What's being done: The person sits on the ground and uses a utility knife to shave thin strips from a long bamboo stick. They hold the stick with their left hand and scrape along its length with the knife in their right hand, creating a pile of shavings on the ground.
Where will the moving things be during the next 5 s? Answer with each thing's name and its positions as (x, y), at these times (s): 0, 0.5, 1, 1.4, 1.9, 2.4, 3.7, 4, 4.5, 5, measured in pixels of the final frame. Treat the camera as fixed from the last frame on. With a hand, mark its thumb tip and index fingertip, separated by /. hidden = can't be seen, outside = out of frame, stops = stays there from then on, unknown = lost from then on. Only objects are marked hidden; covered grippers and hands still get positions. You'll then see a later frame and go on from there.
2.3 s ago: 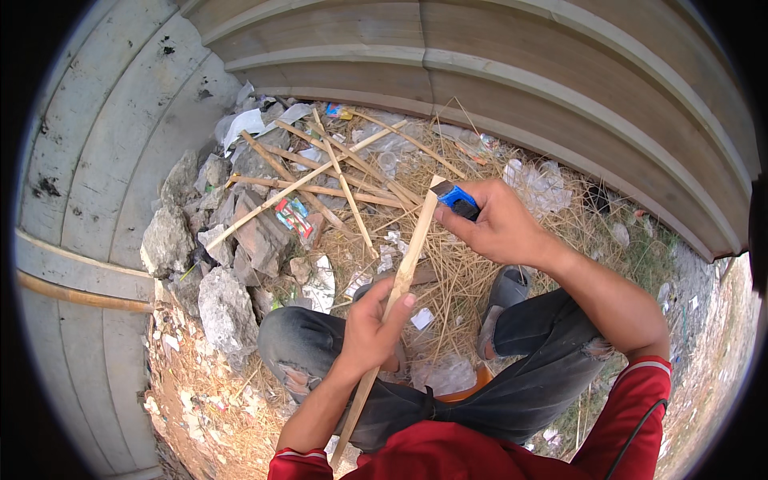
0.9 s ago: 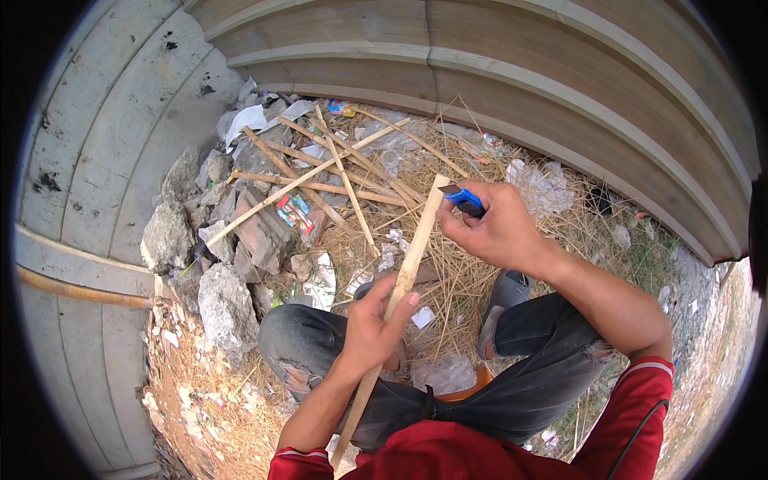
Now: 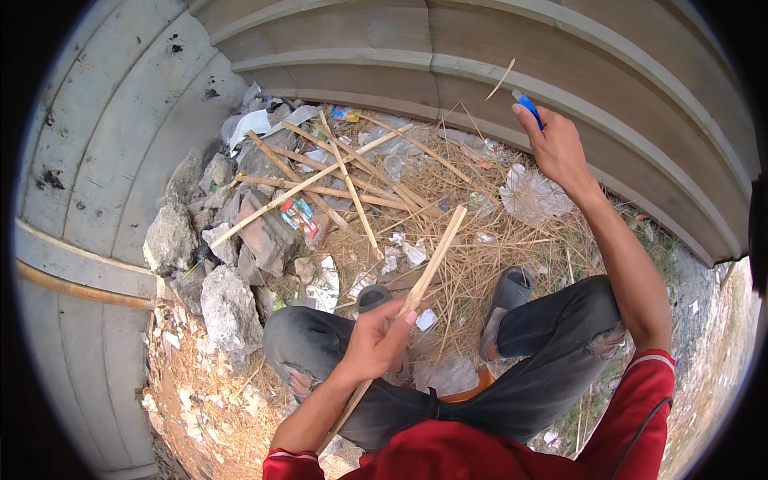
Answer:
long flat bamboo stick: (401, 319) (389, 317) (383, 319) (381, 322) (382, 318) (383, 321) (384, 316) (384, 317) (380, 329) (381, 325)
blue utility knife: (529, 110) (431, 269) (437, 265) (466, 203) (429, 268) (430, 257) (467, 173) (429, 249) (447, 197) (429, 247)
left hand: (406, 303)/(421, 297) (394, 284)/(421, 285) (386, 289)/(419, 292) (381, 299)/(417, 303) (378, 288)/(416, 293) (384, 289)/(417, 294) (391, 293)/(413, 288) (400, 289)/(408, 280) (402, 298)/(405, 288) (401, 295)/(400, 283)
right hand: (499, 124)/(517, 150) (424, 275)/(452, 267) (431, 273)/(457, 262) (450, 208)/(473, 220) (427, 266)/(455, 259) (424, 265)/(448, 256) (443, 198)/(470, 209) (420, 266)/(449, 254) (439, 210)/(466, 211) (427, 250)/(450, 243)

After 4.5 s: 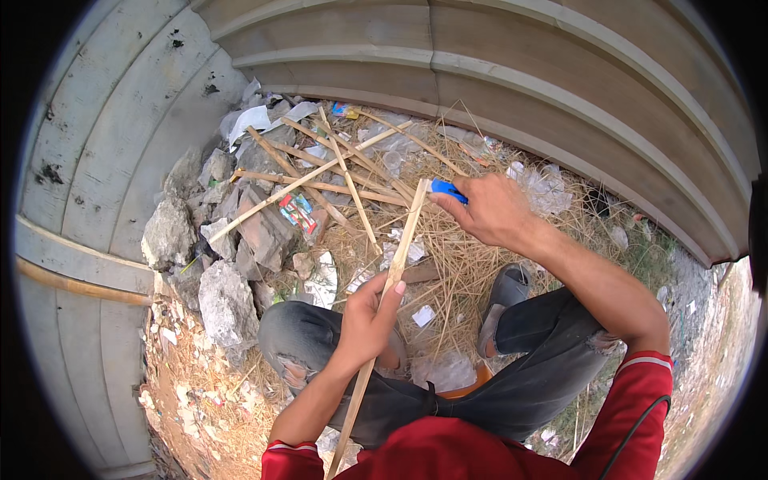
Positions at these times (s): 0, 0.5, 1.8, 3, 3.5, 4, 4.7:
blue utility knife: (448, 190) (428, 239) (418, 268) (439, 238) (507, 143) (456, 182) (455, 200)
left hand: (401, 290)/(405, 280) (401, 287)/(399, 275) (387, 288)/(403, 280) (385, 282)/(417, 285) (388, 300)/(416, 296) (396, 297)/(412, 287) (409, 294)/(408, 276)
right hand: (439, 202)/(466, 203) (427, 242)/(450, 236) (415, 275)/(442, 268) (412, 261)/(436, 256) (487, 145)/(509, 175) (457, 179)/(484, 191) (421, 223)/(431, 231)

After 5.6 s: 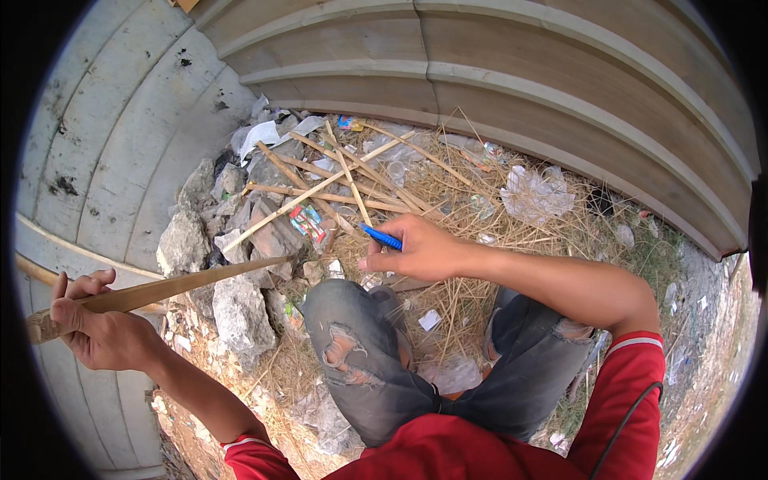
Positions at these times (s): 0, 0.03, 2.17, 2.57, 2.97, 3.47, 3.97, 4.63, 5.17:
long flat bamboo stick: (150, 292) (156, 282) hidden (301, 121) (289, 119) (291, 110) (284, 93) (291, 97) (291, 93)
blue utility knife: (384, 238) (384, 239) (537, 409) (545, 405) stops
machete with brown handle: hidden hidden (596, 352) (599, 346) (610, 335) (532, 83) (458, 22) outside outside
right hand: (362, 267)/(382, 266) (361, 268)/(381, 267) (526, 390)/(532, 388) (570, 383)/(583, 386) (604, 350)/(595, 357) (582, 219)/(583, 142) (489, 133)/(484, 34) (646, 151)/outside (680, 173)/outside

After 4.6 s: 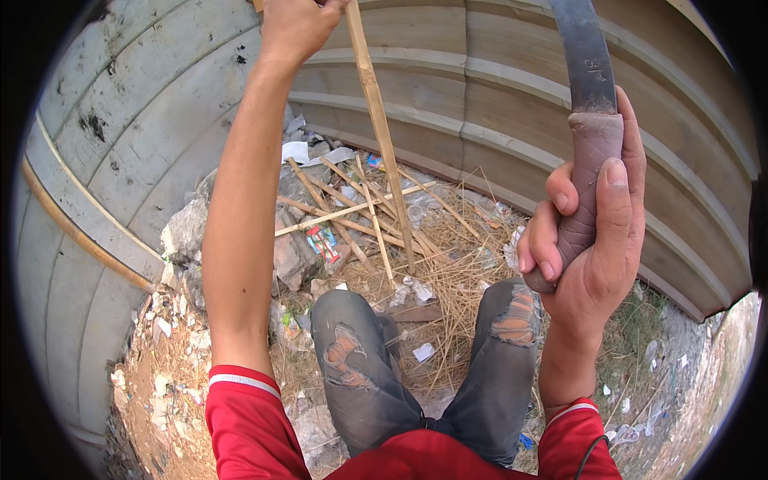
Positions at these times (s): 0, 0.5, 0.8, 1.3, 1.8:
long flat bamboo stick: (379, 120) (383, 117) (386, 114) (372, 119) (355, 122)
machete with brown handle: (592, 84) (585, 84) (483, 161) (575, 96) (455, 218)
left hand: outside outside outside outside (309, 9)/(308, 1)
right hand: (603, 168)/(586, 106) (606, 164)/(588, 95) (536, 222)/(515, 173) (594, 178)/(582, 102) (507, 246)/(483, 224)

